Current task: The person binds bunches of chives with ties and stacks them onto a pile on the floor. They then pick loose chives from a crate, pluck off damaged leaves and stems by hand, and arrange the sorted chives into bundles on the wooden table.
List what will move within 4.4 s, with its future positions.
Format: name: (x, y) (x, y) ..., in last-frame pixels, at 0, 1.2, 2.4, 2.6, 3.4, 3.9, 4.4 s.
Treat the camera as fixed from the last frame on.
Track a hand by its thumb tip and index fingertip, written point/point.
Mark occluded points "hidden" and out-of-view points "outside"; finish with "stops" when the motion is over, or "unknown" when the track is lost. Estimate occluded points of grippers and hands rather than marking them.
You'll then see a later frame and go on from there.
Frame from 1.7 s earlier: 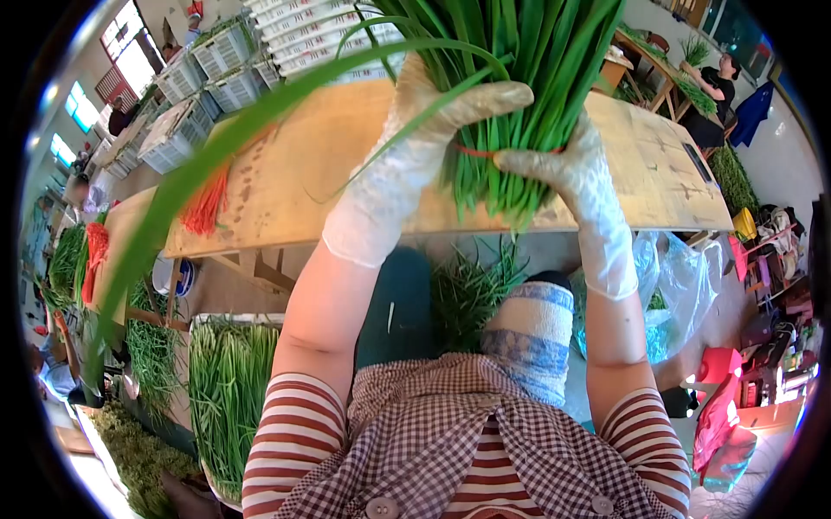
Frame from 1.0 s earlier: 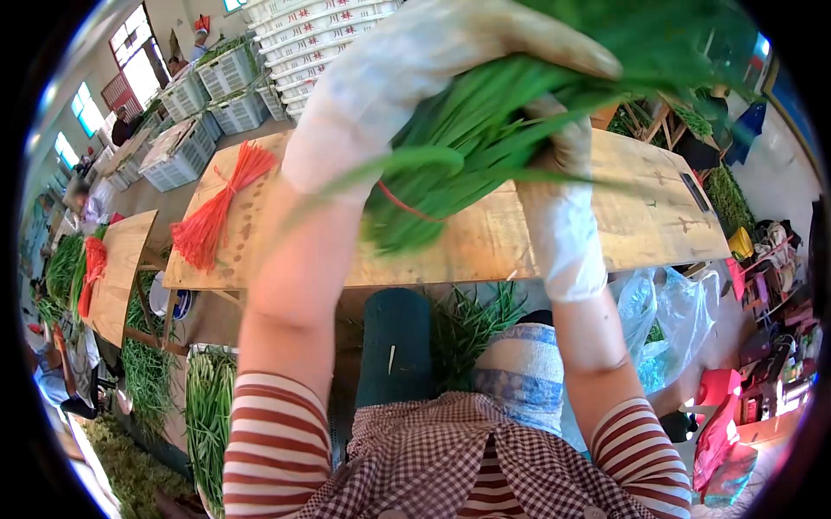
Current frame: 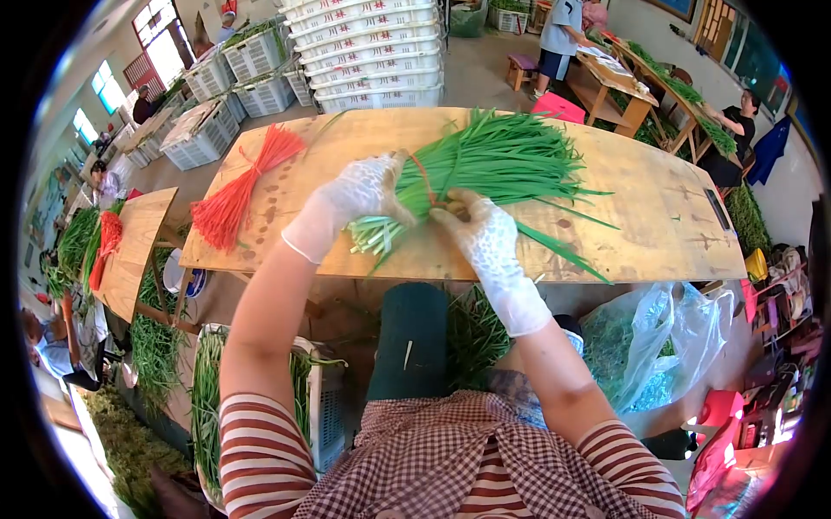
tied bunch of chives: (474, 171) (464, 169) (466, 190) (464, 188) (472, 215) (487, 236) (478, 209)
left hand: (408, 223)/(402, 152) (408, 219)/(401, 163) (422, 243)/(397, 173) (411, 176)/(387, 148) (408, 234)/(418, 212) (400, 282)/(415, 288) (452, 262)/(408, 203)
right hand: (443, 211)/(454, 196) (444, 198)/(452, 187) (437, 133)/(428, 138) (437, 214)/(432, 217) (479, 264)/(474, 255) (479, 286)/(481, 273) (468, 261)/(480, 229)

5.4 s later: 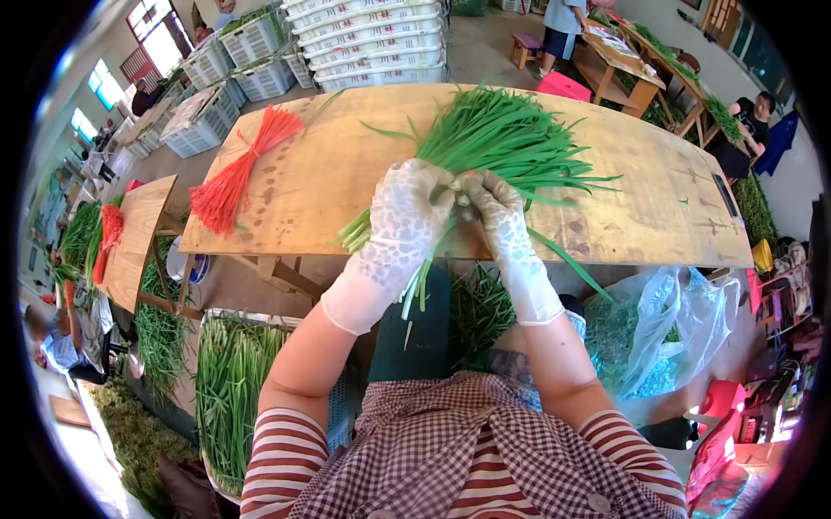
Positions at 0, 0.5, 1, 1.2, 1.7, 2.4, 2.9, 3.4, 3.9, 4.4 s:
tied bunch of chives: (474, 162) (484, 161) (453, 132) (455, 135) (488, 153) (502, 269) (476, 320) (496, 353) (492, 348) (456, 330)
left hand: (451, 201)/(445, 174) (447, 209)/(444, 196) (404, 223)/(372, 148) (407, 226)/(372, 149) (440, 216)/(414, 177) (397, 328)/(423, 280) (379, 391)/(416, 343) (421, 393)/(444, 368) (417, 395)/(437, 369) (371, 364)/(386, 350)
right hand: (468, 177)/(457, 184) (463, 197)/(454, 205) (377, 113)/(375, 116) (382, 120)/(382, 120) (444, 151)/(434, 162) (487, 320)/(457, 290) (556, 331)/(542, 316) (613, 383)/(615, 372) (500, 366)/(484, 368) (615, 350)/(623, 334)

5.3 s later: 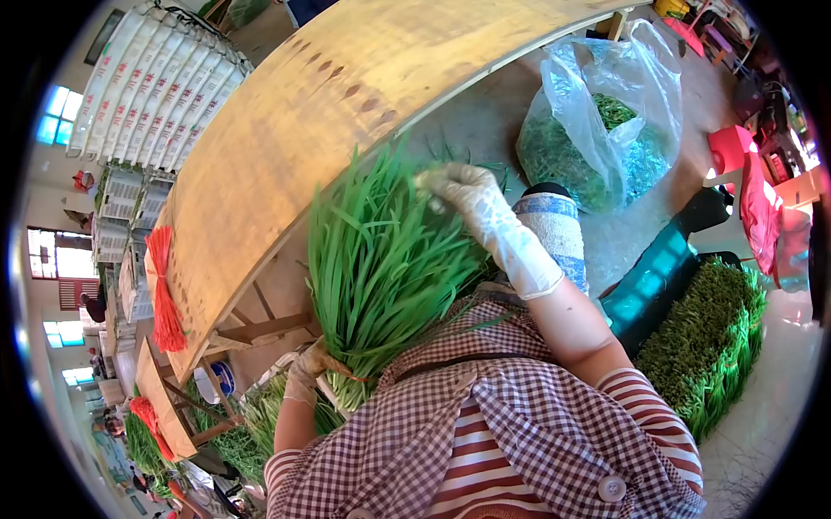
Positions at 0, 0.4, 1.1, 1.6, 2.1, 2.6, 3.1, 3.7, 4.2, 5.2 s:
tied bunch of chives: (383, 266) (382, 272) (359, 288) (384, 289) (395, 292) (411, 302) (412, 298) (400, 287) (391, 294) hidden
left hand: (333, 345)/(346, 335) (332, 358)/(343, 347) (342, 376)/(343, 352) (346, 385)/(344, 357) (353, 388)/(351, 355) (360, 393)/(360, 360) (351, 385)/(354, 352) (343, 369)/(343, 344) (344, 373)/(346, 344) unknown
right hand: (428, 175)/(420, 178) (634, 74)/(612, 69) (453, 202)/(446, 201) (493, 147)/(484, 143) (458, 195)/(440, 202) (467, 187)/(449, 151) (442, 185)/(426, 151) (424, 188)/(397, 178) (384, 254)/(384, 240) (448, 191)/(440, 181)

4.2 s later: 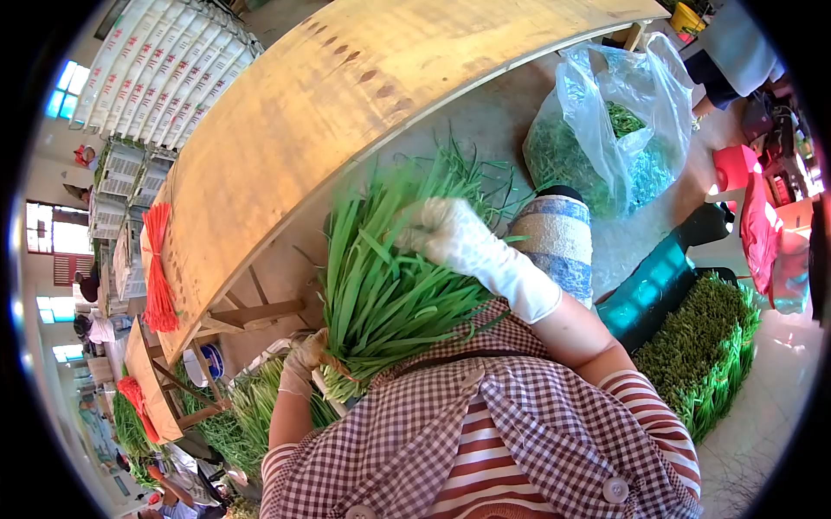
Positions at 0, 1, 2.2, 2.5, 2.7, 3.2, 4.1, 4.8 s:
tied bunch of chives: (390, 285) hidden hidden hidden hidden hidden (408, 291) (413, 300)
right hand: (393, 242)/(392, 228) (459, 183)/(452, 173) (460, 225)/(440, 215) (517, 151)/(509, 145) (504, 167)/(500, 154) (467, 228)/(440, 222) (493, 144)/(485, 144) (457, 233)/(436, 224)

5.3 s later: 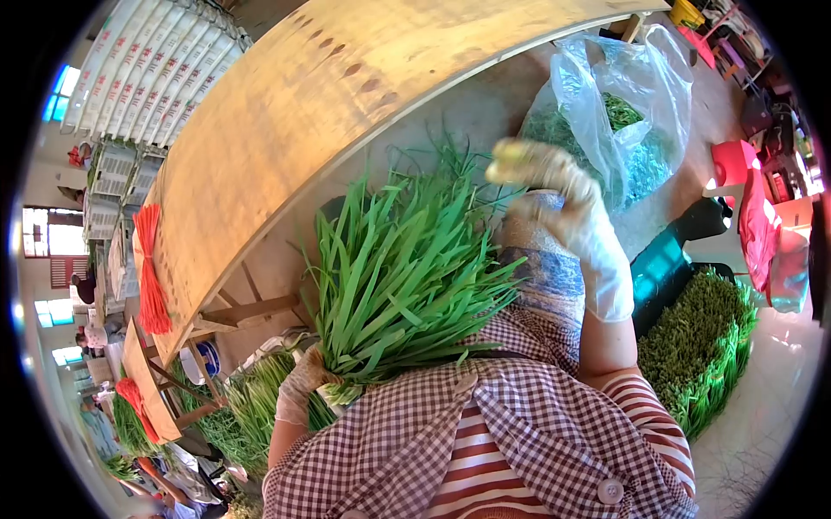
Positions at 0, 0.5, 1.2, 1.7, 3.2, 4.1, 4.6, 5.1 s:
tied bunch of chives: (403, 285) (503, 202) (734, 335) (661, 372) outside hidden hidden hidden
left hand: (347, 381)/(345, 343) (425, 312)/(431, 252) (721, 346)/(714, 341) (671, 368)/(660, 373) (654, 271)/(653, 260) (499, 297)/(505, 277) (335, 306)/(325, 292) (317, 319)/(306, 321)
right hand: (510, 209)/(502, 175) (626, 360)/(612, 354) (694, 416)/(678, 404) (672, 403)/(658, 376) outside/(546, 518) (614, 277)/(628, 259) (617, 296)/(627, 284) (570, 218)/(584, 186)

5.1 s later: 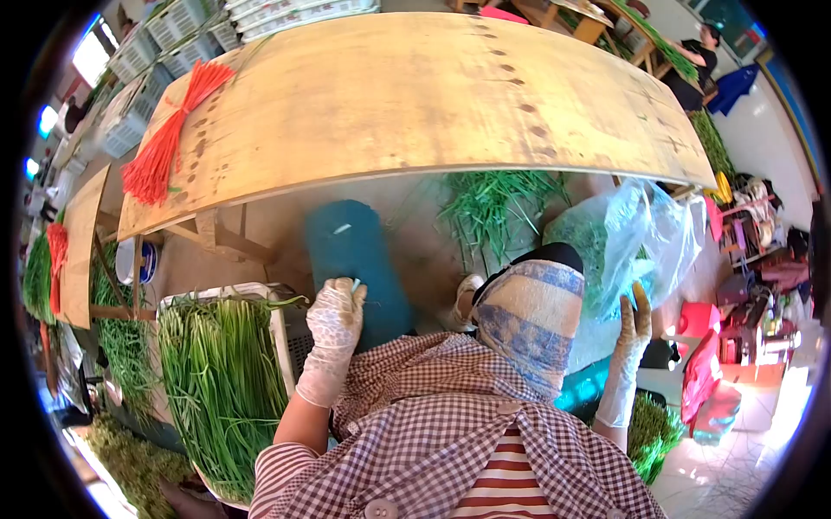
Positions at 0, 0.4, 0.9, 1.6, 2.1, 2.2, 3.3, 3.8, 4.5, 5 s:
single red tie: hidden hidden hidden hidden (234, 286) (308, 156) (373, 120) stops
pale chive stem piece: (343, 228) (343, 228) (343, 228) (343, 228) (343, 228) (343, 228) (343, 228) (343, 228) (343, 228) (250, 359)
left hand: (365, 290)/(352, 287) (229, 246)/(223, 242) (180, 181)/(168, 173) (182, 192)/(182, 200) (205, 328)/(207, 319) (272, 329)/(263, 298) (165, 419)/(157, 414) (221, 374)/(182, 353) (330, 462)/(298, 438) (243, 393)/(238, 391)
right hand: (624, 302)/(636, 285) (388, 155)/(378, 117) (229, 108)/(218, 88) (185, 160)/(155, 157) (252, 252)/(231, 254) (313, 135)/(294, 142) (216, 380)/(189, 368) (274, 362)/(257, 351) (286, 417)/(261, 411) (342, 284)/(327, 263)

